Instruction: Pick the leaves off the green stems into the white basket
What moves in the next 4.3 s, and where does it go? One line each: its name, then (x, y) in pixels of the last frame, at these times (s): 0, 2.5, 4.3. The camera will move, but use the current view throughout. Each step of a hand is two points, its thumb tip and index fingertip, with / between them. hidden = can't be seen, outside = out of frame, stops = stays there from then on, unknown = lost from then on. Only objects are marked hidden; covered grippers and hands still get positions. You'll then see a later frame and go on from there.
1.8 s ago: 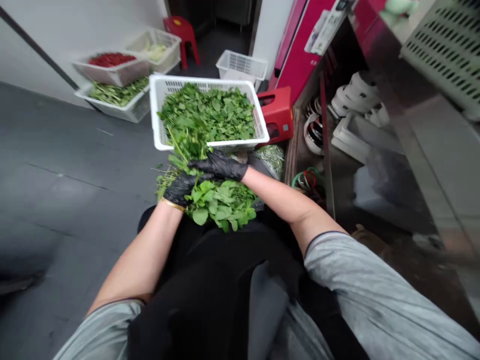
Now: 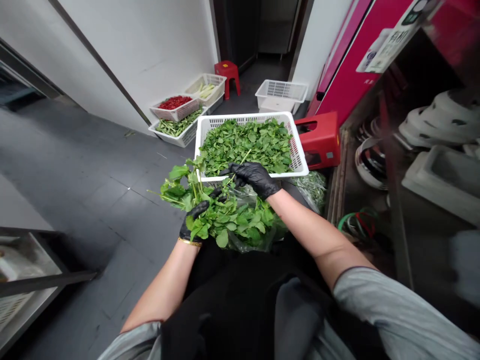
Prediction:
bunch of leafy green stems: (210, 205) (166, 230) (197, 220)
left hand: (210, 203)/(212, 196) (167, 228)/(161, 229) (206, 217)/(201, 206)
right hand: (224, 170)/(225, 177) (165, 216)/(177, 213) (193, 212)/(202, 210)

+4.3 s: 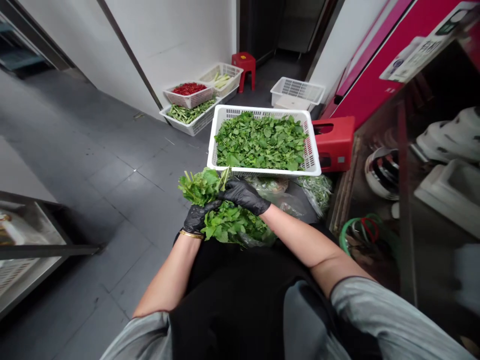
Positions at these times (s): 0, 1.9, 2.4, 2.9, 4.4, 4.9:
bunch of leafy green stems: (214, 203) (203, 208) (193, 203) (187, 207) (196, 209) (193, 206)
left hand: (223, 201)/(217, 190) (207, 196)/(206, 199) (201, 194)/(196, 192) (197, 206)/(192, 196) (209, 208)/(202, 196) (205, 203)/(198, 197)
right hand: (214, 194)/(219, 194) (212, 203)/(222, 209) (245, 146)/(249, 142) (193, 190)/(198, 191) (211, 199)/(222, 200) (261, 146)/(260, 153)

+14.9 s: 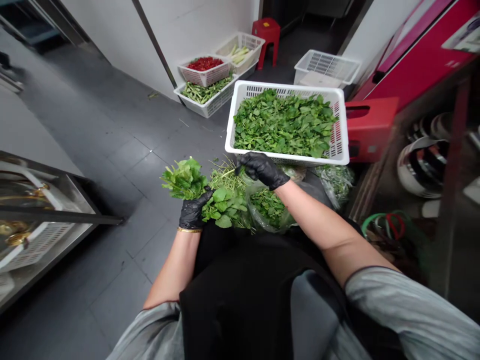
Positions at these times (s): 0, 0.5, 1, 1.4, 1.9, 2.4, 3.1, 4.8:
bunch of leafy green stems: (201, 191) (207, 191) (212, 189) (212, 185) (207, 186) (210, 195) (213, 193) (207, 191)
right hand: (235, 161)/(238, 169) (237, 155)/(241, 164) (226, 183)/(235, 192) (243, 158)/(244, 170) (236, 150)/(236, 150) (216, 179)/(222, 178) (231, 153)/(237, 155) (266, 137)/(274, 143)

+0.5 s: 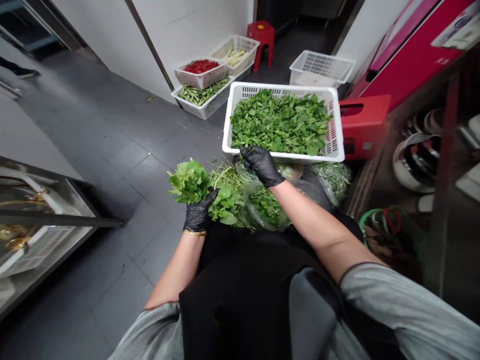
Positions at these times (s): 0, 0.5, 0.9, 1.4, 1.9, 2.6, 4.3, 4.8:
right hand: (232, 154)/(236, 163) (222, 183)/(231, 191) (238, 157)/(239, 169) (231, 149)/(231, 150) (212, 178)/(218, 177) (226, 152)/(232, 154) (261, 136)/(268, 142) (219, 184)/(225, 189)

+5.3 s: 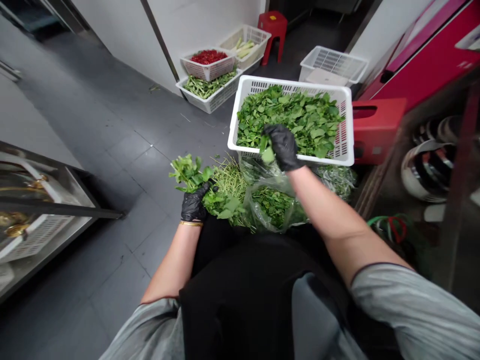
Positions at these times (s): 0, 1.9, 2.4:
bunch of leafy green stems: (203, 187) (212, 194) (226, 197)
left hand: (212, 182)/(207, 178) (221, 192)/(217, 188) (234, 194)/(228, 180)
right hand: (260, 131)/(258, 133) (291, 120)/(300, 112) (222, 185)/(223, 191)

